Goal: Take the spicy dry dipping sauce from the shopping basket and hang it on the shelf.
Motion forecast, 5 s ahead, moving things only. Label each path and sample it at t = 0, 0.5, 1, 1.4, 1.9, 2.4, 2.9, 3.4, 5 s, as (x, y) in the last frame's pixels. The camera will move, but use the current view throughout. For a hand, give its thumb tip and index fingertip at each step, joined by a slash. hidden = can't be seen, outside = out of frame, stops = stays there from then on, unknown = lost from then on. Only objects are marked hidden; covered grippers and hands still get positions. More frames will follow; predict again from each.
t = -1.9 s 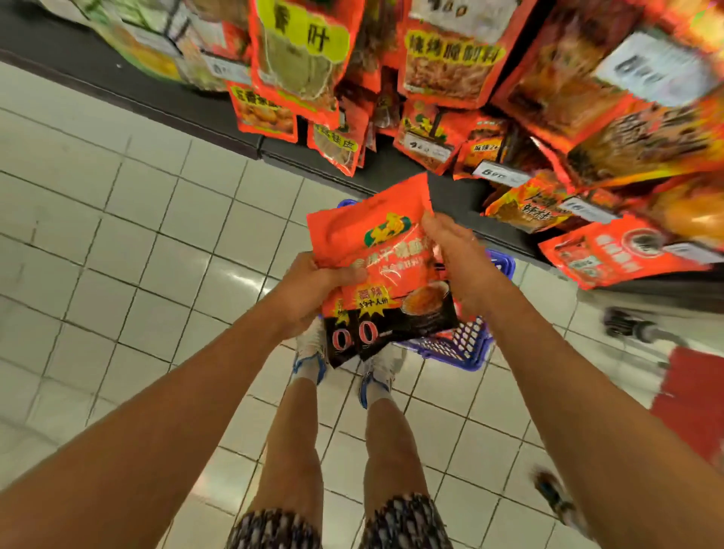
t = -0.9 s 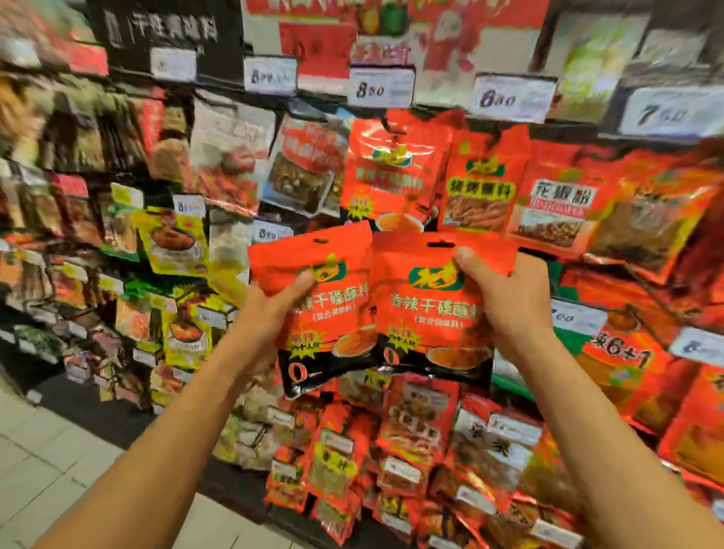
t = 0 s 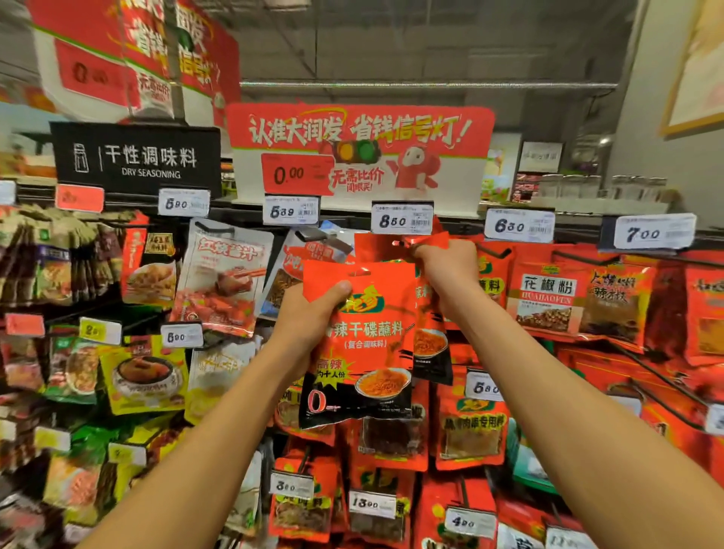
red and black spicy dry dipping sauce packet: (360, 343) (399, 308) (402, 307) (393, 291) (399, 296) (389, 288) (403, 292) (397, 290) hidden
left hand: (348, 285)/(345, 287) (384, 247)/(384, 257) (385, 293)/(381, 295) (372, 304)/(373, 291) (396, 314)/(382, 304) (370, 300)/(354, 291) (397, 309)/(376, 310) (377, 297)/(357, 303) outside
right hand: (410, 253)/(413, 257) (453, 243)/(445, 260) (423, 308)/(439, 287) (389, 297)/(431, 283) (404, 304)/(443, 280) (380, 304)/(408, 300) (420, 315)/(435, 301) (399, 316)/(420, 308) outside

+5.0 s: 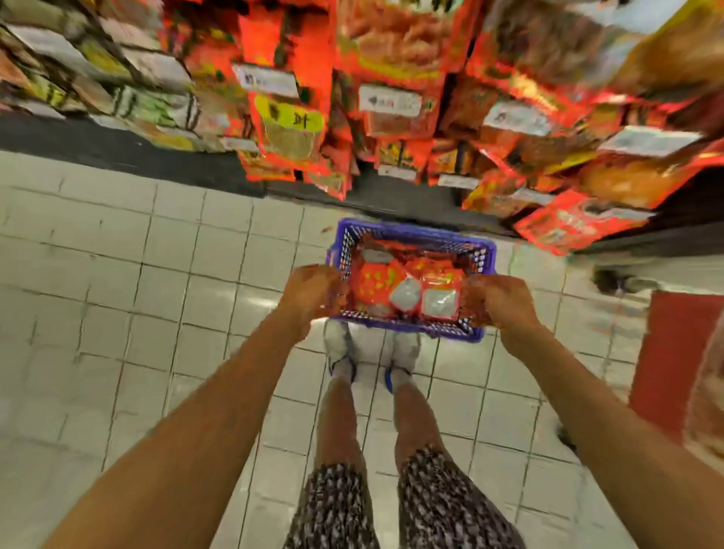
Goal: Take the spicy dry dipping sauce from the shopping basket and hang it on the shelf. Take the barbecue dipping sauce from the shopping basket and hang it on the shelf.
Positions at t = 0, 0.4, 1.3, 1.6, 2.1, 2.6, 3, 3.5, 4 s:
orange barbecue dipping sauce packet: hidden hidden (396, 300) (365, 301) (365, 300) (367, 276) (355, 269) (247, 65) hidden
orange barbecue dipping sauce packet: (398, 289) (398, 289) (398, 291) (398, 291) (392, 287) (375, 279) (392, 275) (483, 93) hidden
left hand: (340, 275)/(346, 275) (356, 303)/(357, 303) (393, 305)/(388, 297) (362, 301)/(362, 292) (358, 296)/(361, 289) (375, 278)/(377, 278) (369, 266)/(373, 257) (217, 11)/outside unknown
right hand: (470, 284)/(465, 290) (417, 318)/(417, 316) (402, 304)/(398, 294) (405, 288)/(415, 279) (403, 296)/(405, 295) (369, 309)/(373, 303) (405, 231)/(407, 236) outside unknown

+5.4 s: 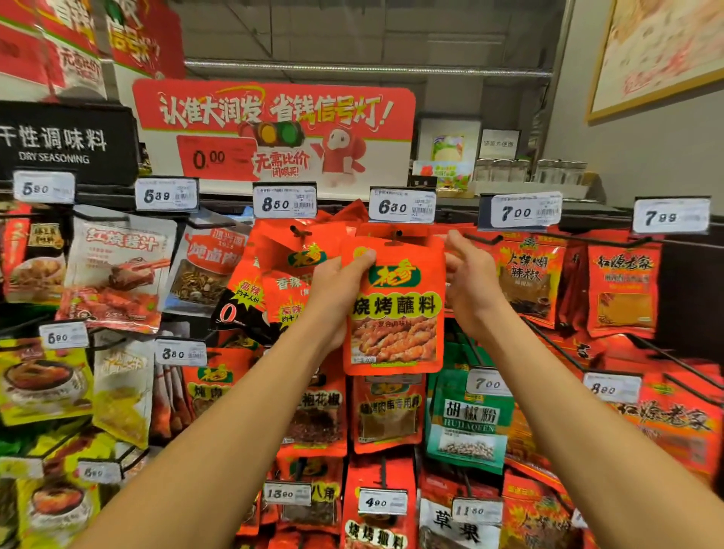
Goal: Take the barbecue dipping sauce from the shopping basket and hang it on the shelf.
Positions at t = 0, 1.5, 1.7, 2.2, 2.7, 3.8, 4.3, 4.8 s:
orange barbecue dipping sauce packet: (395, 306) (394, 266) stops
left hand: (373, 254)/(376, 267) (364, 277)/(372, 276) (375, 290)/(387, 290) outside outside outside outside outside
right hand: (441, 234)/(425, 244) (437, 267)/(435, 273) (474, 302)/(469, 309) outside outside outside outside outside

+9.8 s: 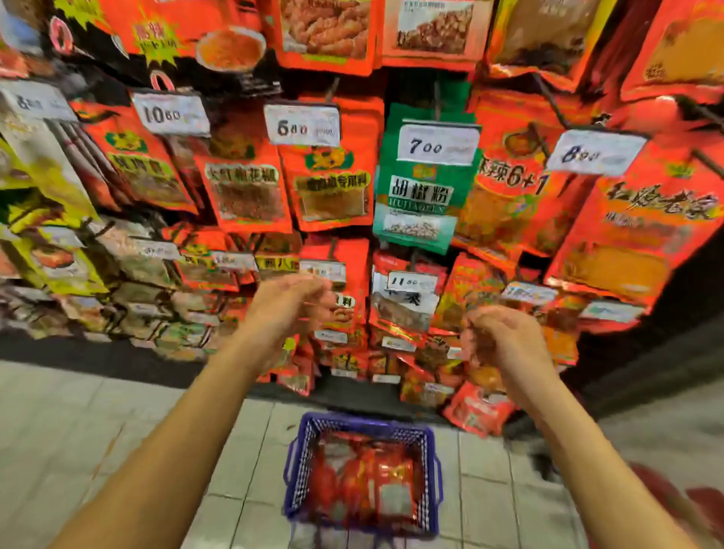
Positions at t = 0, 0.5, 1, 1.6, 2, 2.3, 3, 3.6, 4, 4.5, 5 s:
orange barbecue dipping sauce packet: hidden hidden hidden hidden (381, 490) (363, 482) (340, 406) (264, 229) (184, 84) (161, 42) (178, 24)
orange barbecue dipping sauce packet: (395, 490) (395, 490) (395, 490) (394, 491) (398, 493) (384, 494) (408, 414) (432, 219) (351, 58) outside (349, 9)
left hand: (319, 287)/(333, 290) (339, 472)/(341, 473) (334, 502)/(337, 504) (339, 508)/(343, 509) (362, 500)/(363, 500) (359, 477)/(354, 475) (328, 399)/(329, 393) (228, 185)/(237, 186) outside outside outside
right hand: (470, 321)/(465, 328) (432, 483)/(428, 487) (388, 509)/(399, 507) (383, 501)/(393, 492) (392, 497)/(388, 487) (376, 492)/(377, 479) (415, 396)/(411, 391) (455, 145)/(451, 154) outside outside outside

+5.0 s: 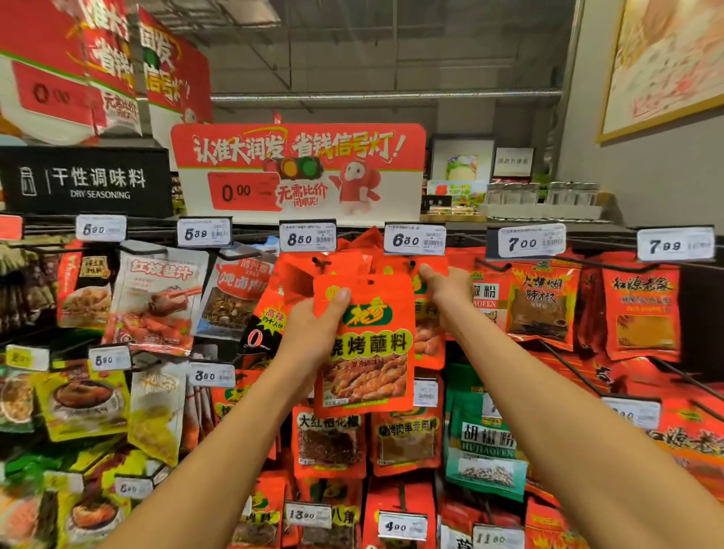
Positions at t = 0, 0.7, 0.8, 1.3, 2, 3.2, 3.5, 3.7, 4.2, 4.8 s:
orange barbecue dipping sauce packet: (365, 343) (412, 317) (412, 315) (411, 317) (407, 301) hidden hidden hidden hidden hidden
left hand: (345, 289)/(354, 304) (393, 259)/(392, 270) (395, 255)/(389, 268) (388, 268)/(379, 275) (378, 303)/(386, 304) outside outside outside outside outside
right hand: (421, 263)/(421, 275) (431, 264)/(423, 276) (429, 263)/(424, 278) (425, 278)/(423, 283) (441, 270)/(441, 278) outside outside outside outside outside

